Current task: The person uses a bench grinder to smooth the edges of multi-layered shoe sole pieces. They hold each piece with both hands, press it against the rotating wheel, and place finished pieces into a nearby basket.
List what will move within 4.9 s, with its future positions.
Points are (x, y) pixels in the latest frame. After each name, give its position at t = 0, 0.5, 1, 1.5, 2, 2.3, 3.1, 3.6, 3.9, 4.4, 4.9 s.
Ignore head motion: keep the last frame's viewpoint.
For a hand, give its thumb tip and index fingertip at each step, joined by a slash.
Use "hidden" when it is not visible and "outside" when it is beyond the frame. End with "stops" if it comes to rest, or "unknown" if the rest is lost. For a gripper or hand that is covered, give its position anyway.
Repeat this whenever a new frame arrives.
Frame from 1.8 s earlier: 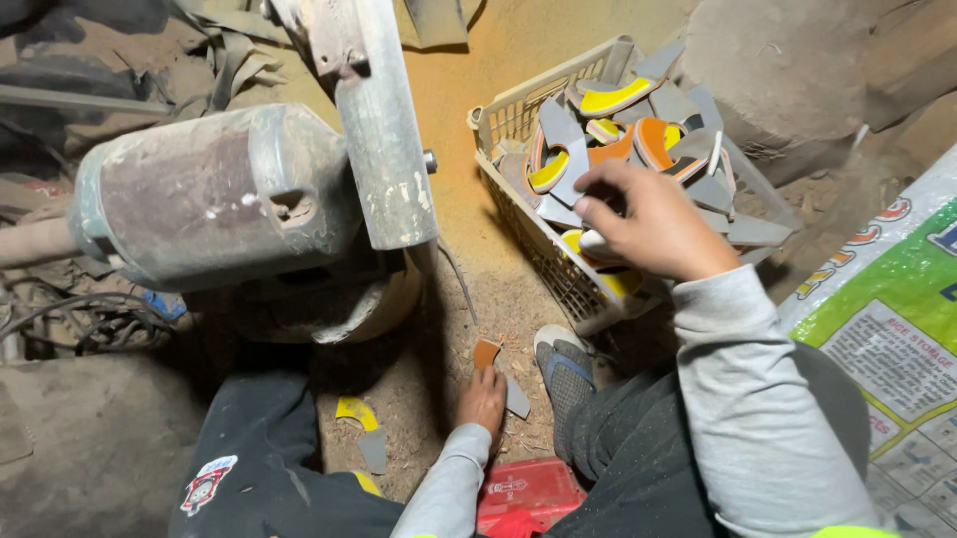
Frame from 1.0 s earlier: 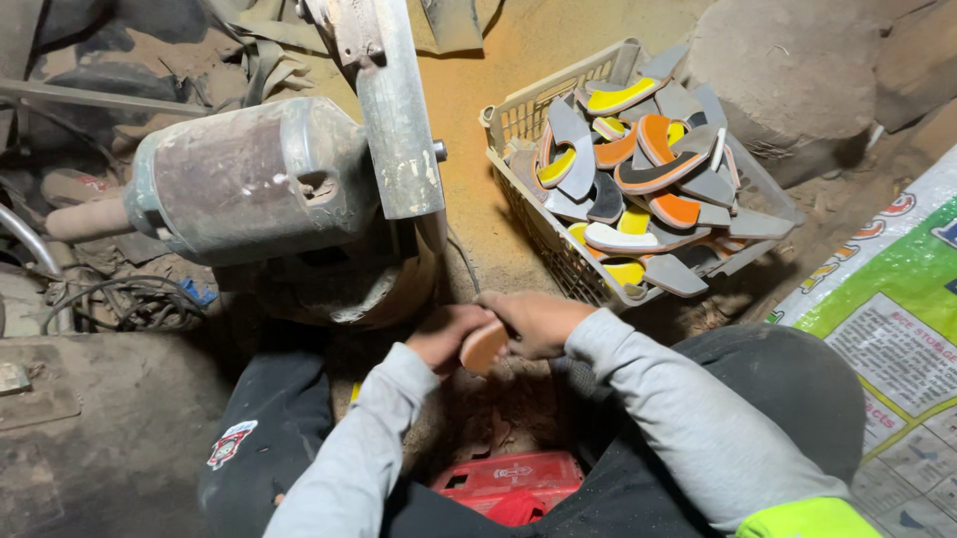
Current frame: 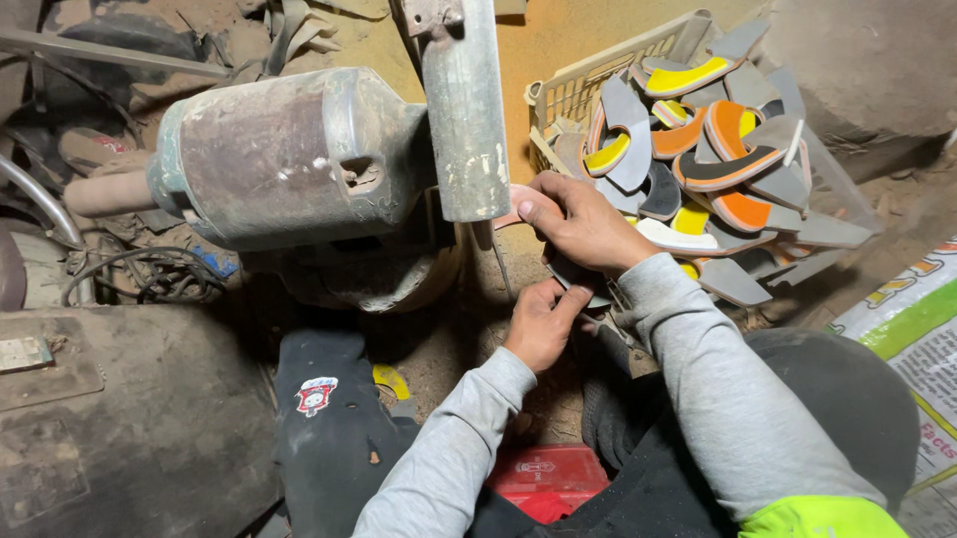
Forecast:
orange and gray layered sole piece: (547, 242) (548, 253) (548, 256) (558, 259) (540, 250) (537, 250) (534, 245) (528, 239) (523, 236) (527, 261) (520, 264)
left hand: (586, 291)/(595, 300) (586, 304)/(590, 307) (584, 299)/(594, 303) (583, 312)/(579, 304) (616, 293)/(608, 269) (619, 287)/(607, 262) (618, 277)/(609, 254) (615, 282)/(610, 260) (598, 299)/(602, 271) (561, 301)/(568, 284) (529, 286)/(538, 290)
right hand: (521, 205)/(526, 207) (525, 224)/(528, 212) (523, 211)/(536, 215) (534, 239)/(551, 226) (538, 257)/(516, 216) (536, 256)/(511, 213) (534, 250)/(518, 206) (527, 242)/(515, 203) (522, 230)/(507, 198) (522, 226)/(506, 202) (513, 204)/(509, 198)

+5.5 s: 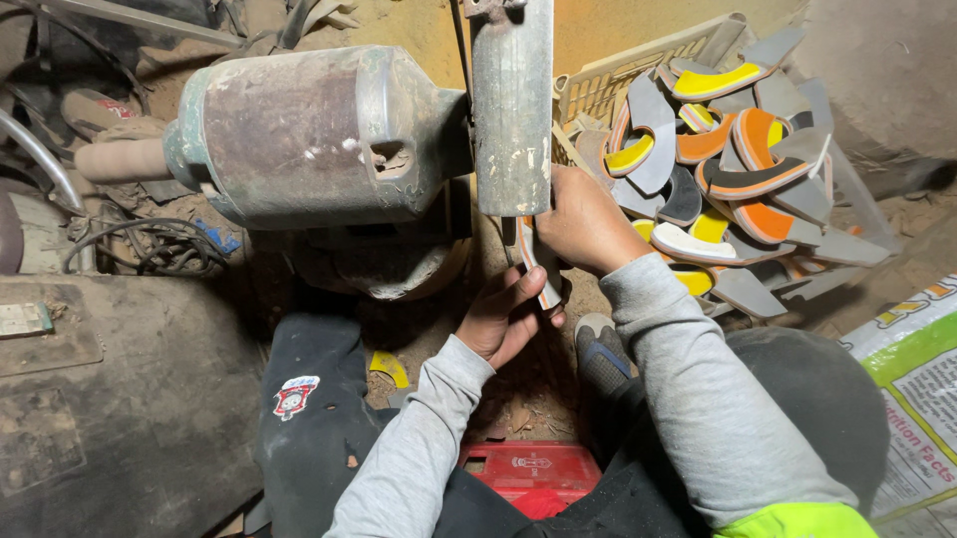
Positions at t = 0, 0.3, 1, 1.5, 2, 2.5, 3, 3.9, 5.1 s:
orange and gray layered sole piece: (534, 254) (530, 248) (533, 255) (570, 263) (592, 277) (576, 263) (565, 250) (548, 233) (534, 243)
left hand: (536, 271)/(545, 281) (533, 261)/(543, 274) (545, 283)/(552, 291) (618, 318)/(601, 300) (641, 341)/(629, 301) (627, 308)/(629, 299) (633, 291)/(613, 262) (617, 299)/(608, 274) (533, 258)/(544, 271)
right hand: (537, 200)/(525, 186) (526, 198)/(523, 182) (533, 202)/(526, 187) (579, 252)/(546, 218) (600, 265)/(576, 251) (573, 256)/(569, 245) (567, 259)/(545, 222) (546, 239)/(539, 204) (529, 201)/(524, 175)

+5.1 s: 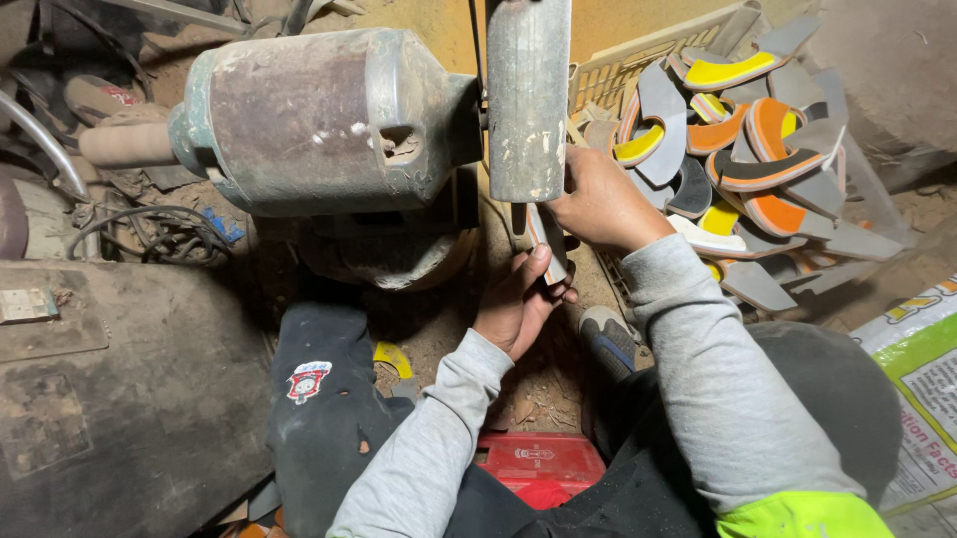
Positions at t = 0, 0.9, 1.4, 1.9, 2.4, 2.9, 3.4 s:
orange and gray layered sole piece: (541, 233) (574, 275) (590, 255) (565, 227) (556, 224) (554, 224) (546, 232)
left hand: (540, 248)/(551, 262) (606, 333)/(617, 317) (619, 311)/(633, 298) (633, 265)/(647, 246) (631, 253)/(649, 238) (619, 266)/(636, 251) (583, 284)/(593, 250)
right hand: (538, 190)/(533, 165) (578, 250)/(565, 216) (571, 239)/(585, 215) (560, 241)/(569, 209) (575, 228)/(560, 193) (553, 216)/(562, 190) (549, 202)/(568, 191)

